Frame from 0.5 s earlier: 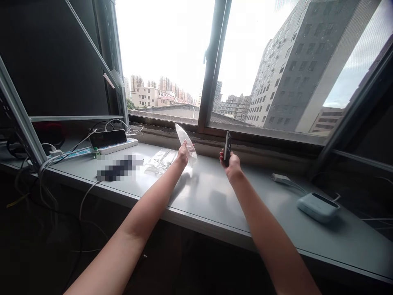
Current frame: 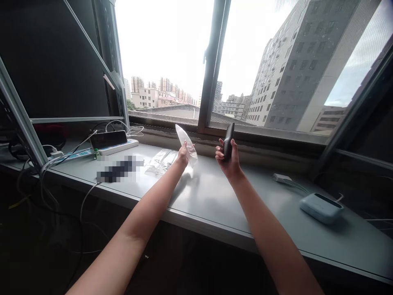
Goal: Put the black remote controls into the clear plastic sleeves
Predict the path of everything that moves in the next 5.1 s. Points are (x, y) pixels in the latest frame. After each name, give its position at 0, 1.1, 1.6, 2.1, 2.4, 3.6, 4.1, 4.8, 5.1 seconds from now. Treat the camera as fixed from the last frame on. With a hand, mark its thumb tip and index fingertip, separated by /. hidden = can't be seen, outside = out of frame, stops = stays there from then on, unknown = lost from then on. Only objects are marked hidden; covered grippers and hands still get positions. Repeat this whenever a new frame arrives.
black remote control: (228, 143) (210, 167) (210, 165) (206, 161) (204, 160) (200, 152) (194, 156) (200, 157) (200, 158)
clear plastic sleeve: (186, 143) (175, 147) (177, 147) (178, 147) (185, 144) (195, 146) (193, 155) (199, 156) (199, 157)
left hand: (185, 137)/(192, 142) (172, 143)/(184, 142) unknown
right hand: (232, 136)/(223, 141) (211, 167)/(217, 171) (211, 168)/(209, 168) (205, 164)/(203, 161) (203, 163)/(204, 160) (202, 162)/(207, 147) (200, 166)/(197, 156) (203, 168)/(201, 149) (204, 168)/(198, 156)

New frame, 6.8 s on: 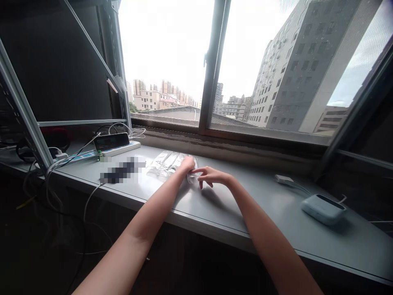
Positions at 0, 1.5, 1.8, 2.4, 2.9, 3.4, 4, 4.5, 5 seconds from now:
black remote control: (192, 170) (189, 166) (189, 166) (189, 166) (190, 169) (196, 171) (202, 161) (200, 156) (200, 156)
clear plastic sleeve: (192, 170) (189, 166) (189, 166) (189, 166) (190, 171) (196, 173) (202, 161) (198, 156) (199, 155)
left hand: (193, 155)/(193, 155) (213, 176)/(213, 180) (213, 177)/(213, 180) (210, 171)/(209, 174) (193, 164)/(191, 164) (202, 169)/(197, 167) (200, 154)/(200, 157) (191, 152)/(194, 152) (196, 151)/(200, 152)
right hand: (200, 182)/(187, 175) (217, 171)/(215, 175) (217, 172)/(215, 175) (217, 172)/(215, 175) (217, 173)/(216, 175) (217, 172)/(216, 175) (214, 166)/(213, 167) (210, 156)/(209, 159) (210, 158)/(208, 158)

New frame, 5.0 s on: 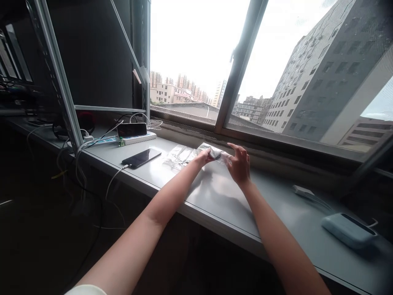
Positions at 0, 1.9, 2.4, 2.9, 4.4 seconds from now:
black remote control: (215, 154) (219, 154) (216, 155) (215, 146) (203, 154)
clear plastic sleeve: (214, 153) (218, 153) (216, 154) (213, 145) (192, 147)
left hand: (211, 149)/(215, 150) (212, 150)/(217, 149) (209, 151)/(215, 150) (201, 139)/(210, 137) (181, 142)/(195, 137)
right hand: (226, 158)/(224, 157) (229, 158)/(223, 154) (224, 159)/(218, 158) (228, 156)/(222, 155) (217, 166)/(208, 156)

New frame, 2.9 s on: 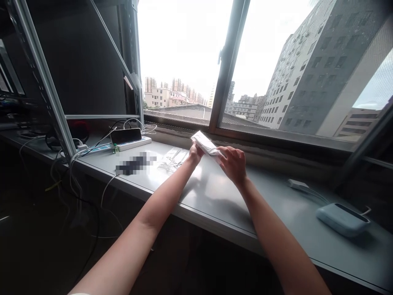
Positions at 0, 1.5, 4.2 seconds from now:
black remote control: (208, 147) (197, 155) (211, 156)
clear plastic sleeve: (206, 145) (187, 148) (183, 144)
left hand: (194, 141)/(204, 138) (175, 145)/(188, 139) (183, 141)/(192, 141)
right hand: (221, 155)/(215, 155) (211, 166)/(203, 157) (213, 158)/(205, 161)

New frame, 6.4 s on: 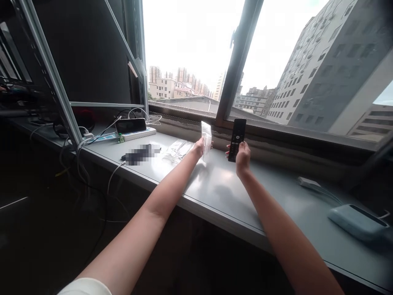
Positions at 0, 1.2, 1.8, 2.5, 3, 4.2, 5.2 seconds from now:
black remote control: (236, 140) (232, 145) (215, 147) (209, 156) (212, 158) (213, 156) (206, 150)
clear plastic sleeve: (206, 140) (197, 144) (178, 138) (180, 134) hidden (180, 133) (193, 137)
left hand: (201, 137)/(209, 138) (196, 140)/(203, 139) (171, 134)/(181, 129) (175, 129)/(184, 127) unknown
right hand: (238, 140)/(233, 143) (237, 138)/(229, 145) (212, 149)/(214, 146) (207, 160)/(209, 155) (211, 162)/(211, 156) (212, 159)/(211, 156) (208, 162)/(206, 147)

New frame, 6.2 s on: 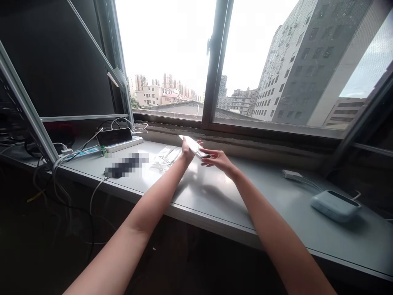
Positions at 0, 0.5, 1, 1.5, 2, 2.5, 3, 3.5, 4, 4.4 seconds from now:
black remote control: (198, 151) (197, 153) (199, 155) (198, 155) (211, 161) (215, 164) (217, 166) (216, 167) (214, 165) (217, 166)
clear plastic sleeve: (193, 147) (195, 151) (199, 155) (198, 155) (211, 161) (215, 164) (217, 167) (216, 168) (214, 167) (218, 168)
left hand: (185, 134)/(196, 135) (187, 138)/(196, 137) (184, 138)/(196, 140) (185, 139)/(192, 137) (210, 154)/(213, 159) (213, 162)/(212, 160) (214, 165)/(215, 162) (218, 166)/(214, 161) (216, 167)/(214, 160) (191, 148)/(191, 148)
right hand: (199, 160)/(198, 150) (202, 164)/(205, 143) (201, 160)/(198, 153) (200, 163)/(198, 149) (217, 160)/(212, 158) (221, 169)/(221, 162) (222, 181)/(223, 173) (218, 161)/(219, 157) (215, 169)/(216, 161) (216, 161)/(218, 158)

